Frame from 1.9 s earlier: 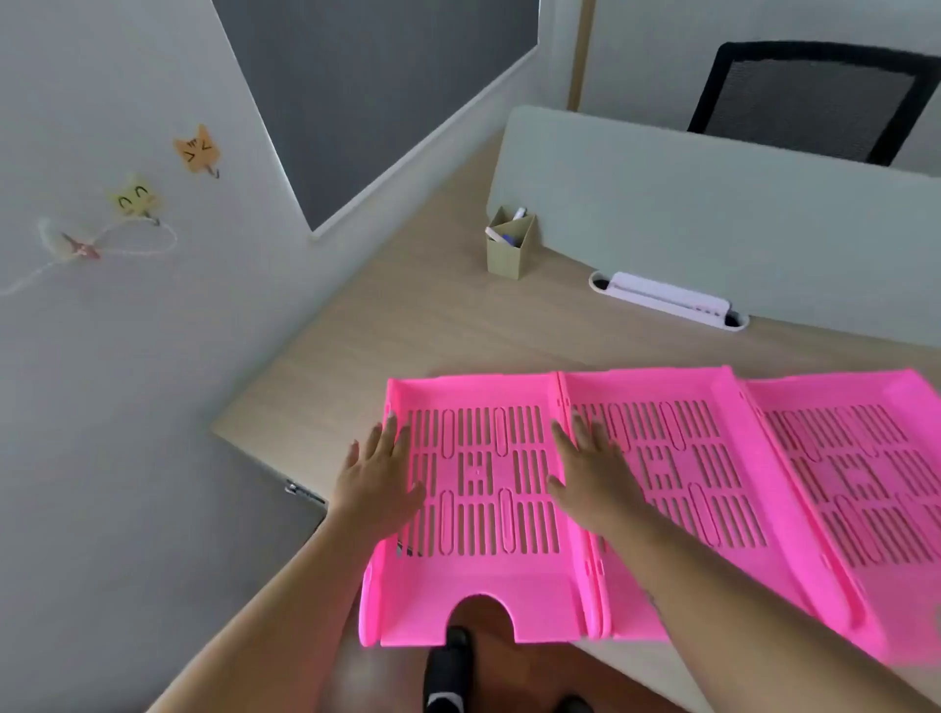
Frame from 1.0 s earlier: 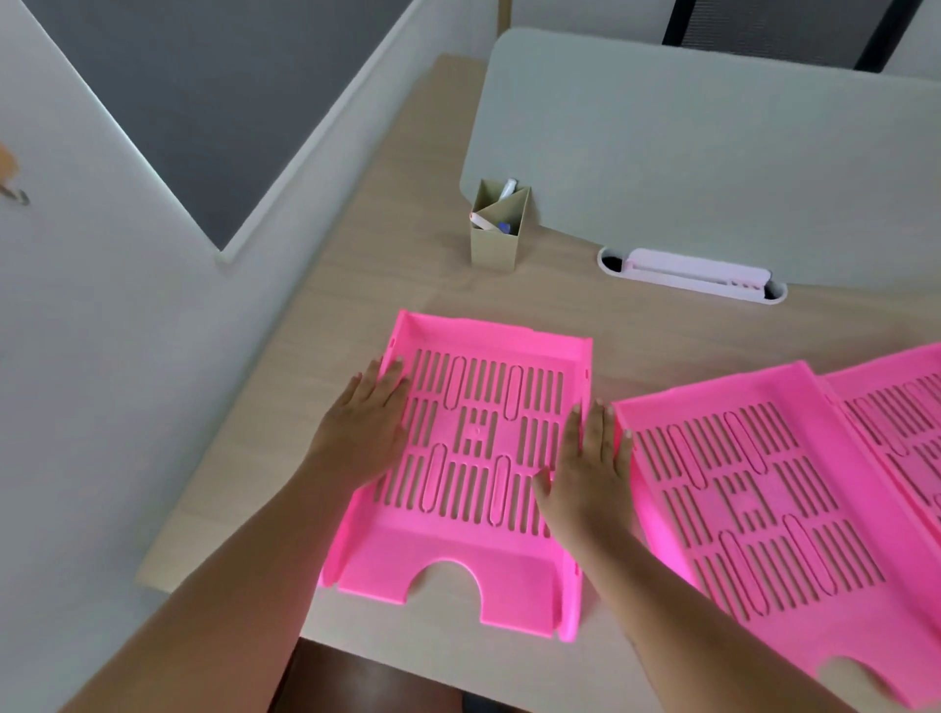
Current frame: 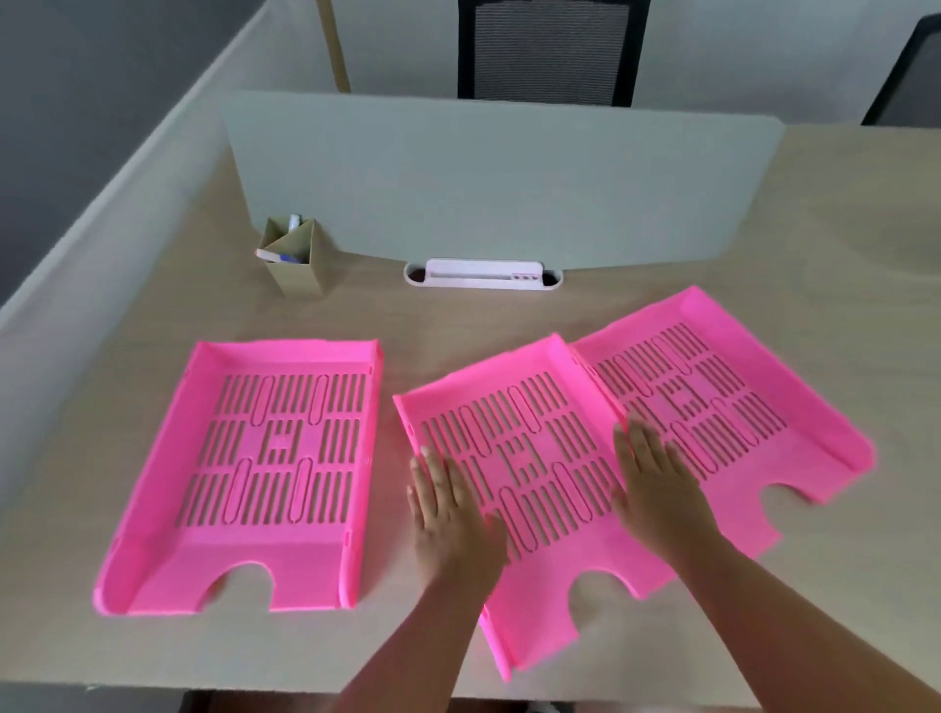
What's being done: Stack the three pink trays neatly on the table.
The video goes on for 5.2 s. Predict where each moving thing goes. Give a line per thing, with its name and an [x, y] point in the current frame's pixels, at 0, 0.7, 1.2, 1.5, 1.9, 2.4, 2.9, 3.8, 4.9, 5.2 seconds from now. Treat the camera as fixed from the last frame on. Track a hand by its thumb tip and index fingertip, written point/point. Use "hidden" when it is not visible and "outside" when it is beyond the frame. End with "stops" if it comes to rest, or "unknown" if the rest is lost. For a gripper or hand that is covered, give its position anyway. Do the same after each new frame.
pink slotted paper tray: [268, 462] [268, 462] [268, 462] [268, 462] [268, 462] [268, 462] [268, 462] [268, 462] [347, 330] [519, 344]
pink slotted paper tray: [529, 479] [507, 447] [523, 463] stops
pink slotted paper tray: [698, 409] [698, 409] [689, 415] [754, 430] [568, 393] [498, 435] [494, 438] [534, 431] stops
left hand: [482, 509]/[435, 450] [511, 412]/[480, 355] [667, 455]/[658, 460] [690, 427]/[693, 432] [476, 389]/[477, 414] [391, 446]/[398, 464] [392, 443]/[407, 473] [244, 412]/[236, 400] [188, 389]/[201, 401] [385, 381]/[389, 406]
right hand: [613, 479]/[631, 431] [607, 433]/[621, 387] [838, 450]/[843, 426] [888, 450]/[884, 460] [681, 363]/[670, 367] [593, 399]/[587, 397] [585, 422]/[579, 415] [496, 341]/[528, 291] [445, 353]/[445, 320] [648, 373]/[622, 350]

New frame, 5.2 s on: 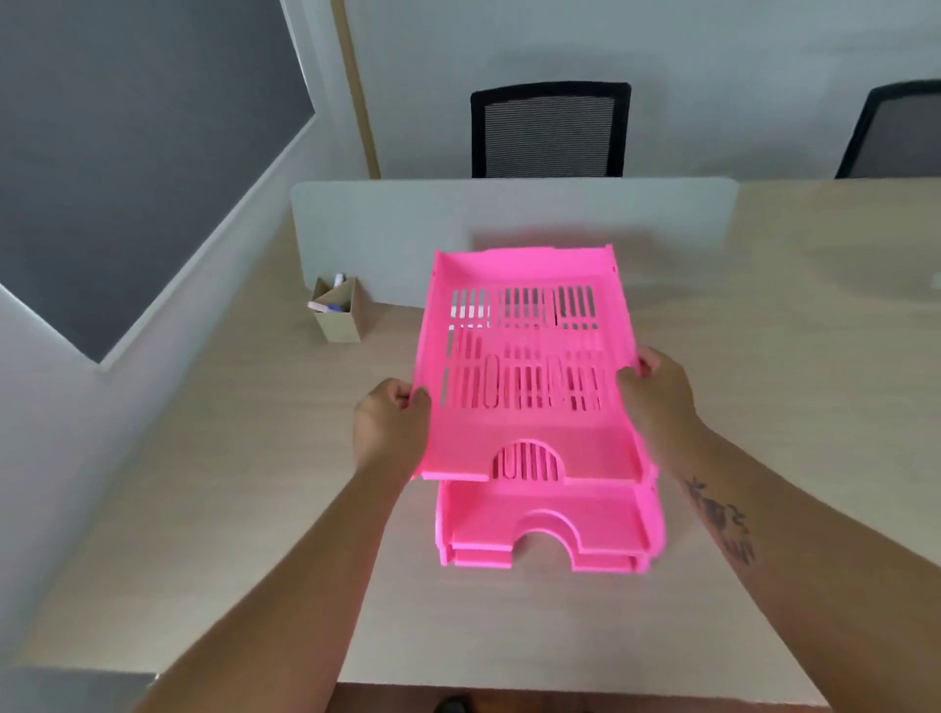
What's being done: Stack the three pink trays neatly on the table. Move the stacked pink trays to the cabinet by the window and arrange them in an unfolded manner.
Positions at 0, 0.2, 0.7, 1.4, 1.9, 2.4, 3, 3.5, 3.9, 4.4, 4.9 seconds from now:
pink slotted paper tray: [526, 365] [558, 408] [542, 415] [542, 412] [540, 376] [489, 310] hidden hidden hidden hidden hidden
pink slotted paper tray: [544, 478] [544, 478] [544, 478] [544, 459] [543, 441] [527, 411] hidden hidden hidden hidden hidden
pink slotted paper tray: [544, 453] [544, 453] [544, 453] [543, 437] [541, 409] [512, 365] hidden hidden hidden hidden hidden
left hand: [417, 391]/[420, 412] [452, 432]/[454, 456] [438, 443]/[442, 468] [472, 505]/[461, 483] [452, 443]/[452, 438] [383, 419]/[414, 430] unknown
right hand: [632, 379]/[611, 363] [669, 429]/[644, 404] [649, 433]/[631, 402] [640, 489]/[640, 459] [633, 457]/[623, 442] [644, 356]/[607, 348] unknown

